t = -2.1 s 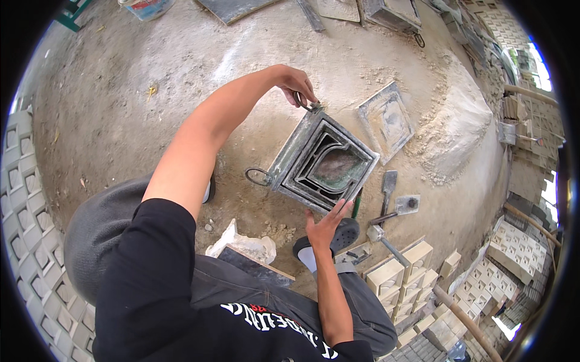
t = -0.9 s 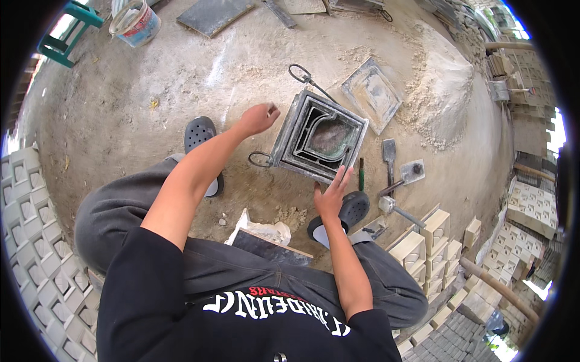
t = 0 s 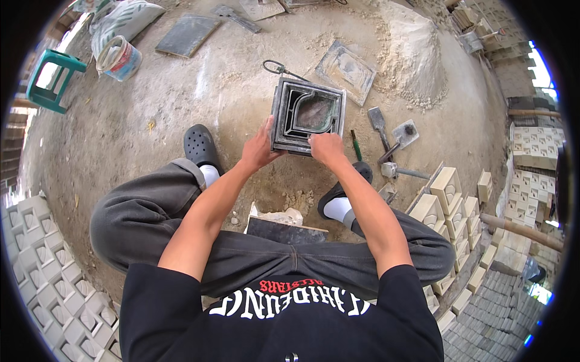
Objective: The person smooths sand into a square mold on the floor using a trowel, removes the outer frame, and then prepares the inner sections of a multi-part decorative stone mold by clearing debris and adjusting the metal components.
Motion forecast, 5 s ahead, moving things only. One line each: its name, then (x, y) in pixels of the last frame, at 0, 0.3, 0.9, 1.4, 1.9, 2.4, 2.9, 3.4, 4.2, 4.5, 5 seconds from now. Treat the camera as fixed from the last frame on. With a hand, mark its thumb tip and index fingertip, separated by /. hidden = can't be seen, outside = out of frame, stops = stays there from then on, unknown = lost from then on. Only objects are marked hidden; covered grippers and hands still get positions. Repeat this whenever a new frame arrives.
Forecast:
left hand: (287, 154)/(269, 116) (292, 153)/(289, 112) (302, 153)/(296, 117) (302, 146)/(297, 114) (303, 157)/(295, 116) (295, 157)/(294, 125) (304, 154)/(300, 146) (307, 160)/(301, 139) (310, 157)/(304, 136) (310, 155)/(302, 134) (307, 153)/(305, 137)

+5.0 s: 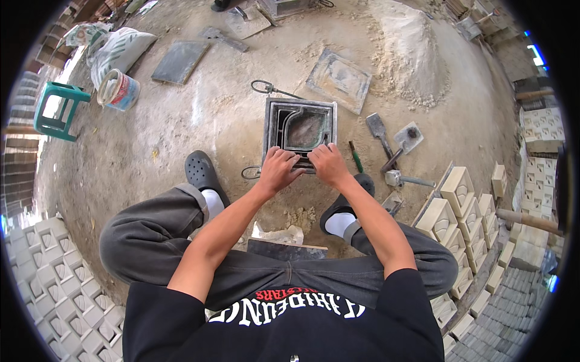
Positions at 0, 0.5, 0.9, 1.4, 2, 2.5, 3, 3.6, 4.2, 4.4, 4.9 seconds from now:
left hand: (301, 171)/(297, 155) (283, 159)/(281, 153) (282, 156)/(280, 157) (281, 161)/(276, 162) (286, 159)/(284, 156) (288, 161)/(285, 158) (290, 160)/(286, 157) (293, 161)/(288, 167) (286, 156)/(290, 160) stops

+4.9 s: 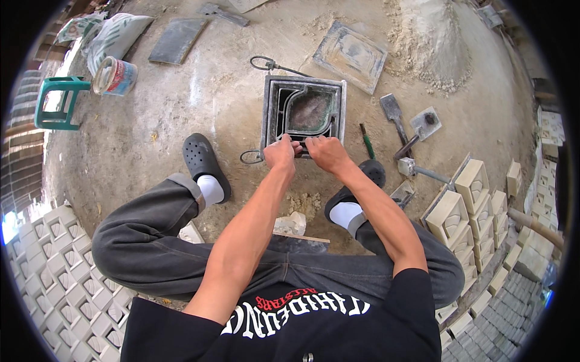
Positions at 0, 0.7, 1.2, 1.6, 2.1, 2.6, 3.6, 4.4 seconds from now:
dark metal mold insert: (303, 141) (303, 140) (310, 136) (341, 113) (391, 123) (387, 133) (389, 137) (389, 137)
left hand: (289, 136)/(293, 141) (290, 137)/(292, 143) (292, 127)/(298, 137) (295, 108)/(301, 120) (246, 116)/(249, 121) (262, 94)/(259, 96) (290, 100)/(285, 97) (293, 97)/(286, 96)
right hand: (312, 147)/(314, 147) (314, 147)/(316, 145) (323, 143)/(324, 141) (373, 122)/(374, 124) (396, 134)/(399, 140) (395, 136)/(401, 141) (277, 132)/(279, 134) (279, 128)/(281, 132)

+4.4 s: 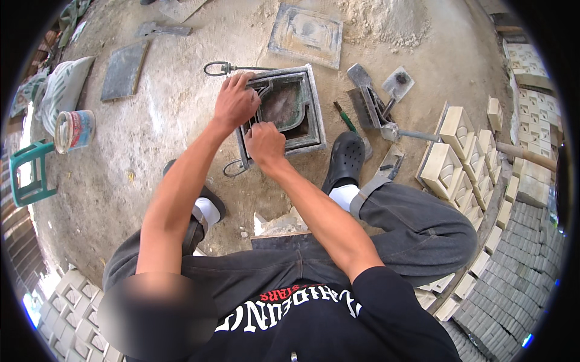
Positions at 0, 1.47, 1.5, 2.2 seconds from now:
dark metal mold insert: (254, 114) (253, 100) (252, 99) (353, 108)
left hand: (257, 95)/(249, 96) (246, 81)/(249, 79) (246, 81)/(249, 79) (331, 48)/(325, 46)
right hand: (252, 132)/(255, 134) (246, 130)/(252, 128) (246, 130)/(252, 128) (362, 111)/(384, 107)

